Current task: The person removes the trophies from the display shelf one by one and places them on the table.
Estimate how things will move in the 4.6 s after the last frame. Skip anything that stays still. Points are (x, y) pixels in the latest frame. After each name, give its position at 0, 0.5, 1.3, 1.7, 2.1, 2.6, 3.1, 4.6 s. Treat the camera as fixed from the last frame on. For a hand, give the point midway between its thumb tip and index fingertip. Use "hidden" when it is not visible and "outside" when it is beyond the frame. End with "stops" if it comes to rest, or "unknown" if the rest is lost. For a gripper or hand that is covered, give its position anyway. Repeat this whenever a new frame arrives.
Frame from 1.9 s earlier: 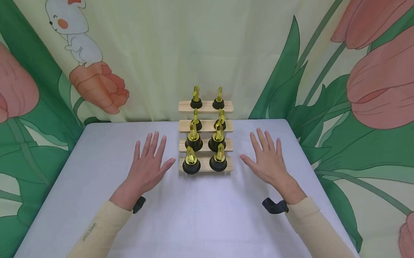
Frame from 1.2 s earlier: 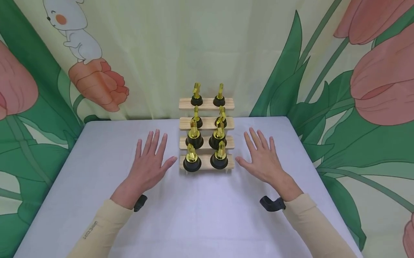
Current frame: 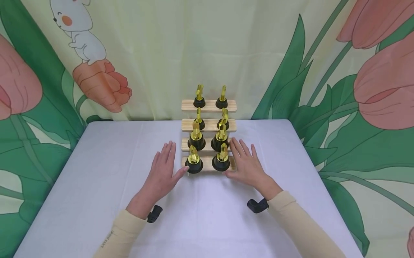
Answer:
gold trophy with black base: (193, 161) (193, 161) (193, 161) (193, 161) (194, 160) (195, 160) (195, 161) (208, 181)
left hand: (182, 156) (186, 158) (190, 157) (193, 155) (198, 153) (201, 154) (201, 155) (214, 177)

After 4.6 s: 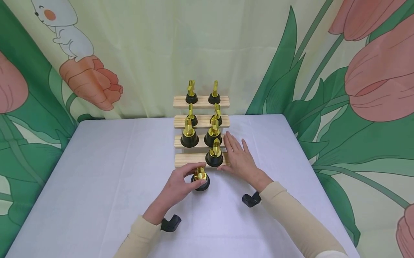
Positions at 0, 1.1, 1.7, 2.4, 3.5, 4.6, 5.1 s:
gold trophy with black base: (201, 178) (207, 182) (213, 182) (215, 184) stops
left hand: (207, 174) (214, 179) (222, 180) (223, 182) (208, 165) (216, 149) (220, 149)

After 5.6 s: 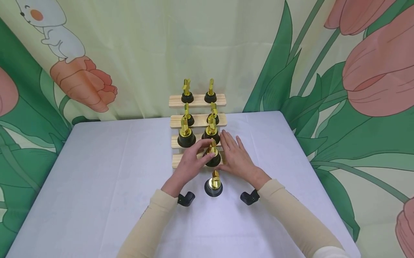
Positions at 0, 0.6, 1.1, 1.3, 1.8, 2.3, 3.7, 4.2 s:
gold trophy with black base: (212, 154) (208, 155) (202, 158) (200, 160) (196, 165) (191, 170) (188, 182) (188, 182)
left hand: (216, 149) (212, 148) (205, 151) (203, 153) (199, 160) (193, 165) (191, 179) (191, 179)

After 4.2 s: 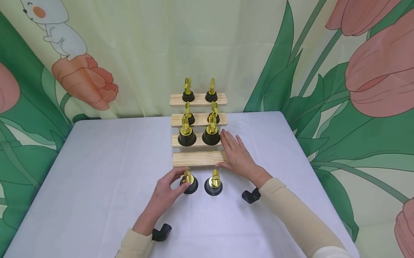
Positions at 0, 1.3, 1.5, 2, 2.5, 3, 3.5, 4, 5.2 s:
gold trophy with black base: (186, 133) (186, 133) (186, 133) (186, 133) (186, 133) (188, 133) (188, 133) (188, 135) (164, 151)
left hand: (191, 178) (183, 164) (180, 155) (179, 135) (183, 126) (189, 123) (191, 123) (189, 126) (163, 141)

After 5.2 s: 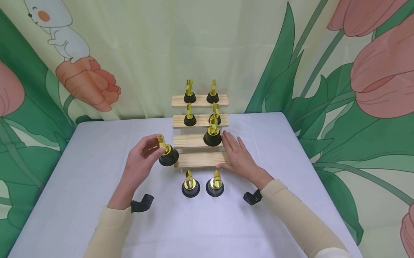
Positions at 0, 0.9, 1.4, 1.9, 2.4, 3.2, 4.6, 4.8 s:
gold trophy with black base: (166, 152) (162, 166) (162, 171) (164, 174) stops
left hand: (165, 142) (160, 159) (163, 164) (165, 167) (167, 169) (166, 170) (172, 146) (178, 142)

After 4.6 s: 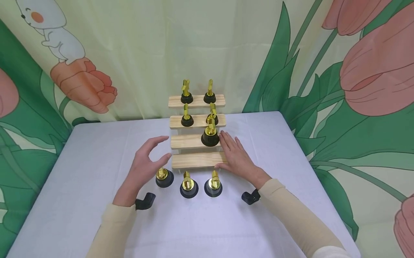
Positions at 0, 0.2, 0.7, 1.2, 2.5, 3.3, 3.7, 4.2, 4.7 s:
gold trophy with black base: (210, 133) (210, 133) (210, 133) (210, 133) (211, 133) (211, 135) (208, 136) (200, 137) (197, 138)
left hand: (170, 146) (176, 142) (190, 135) (199, 129) (215, 124) (217, 125) (213, 127) (204, 128) (200, 129)

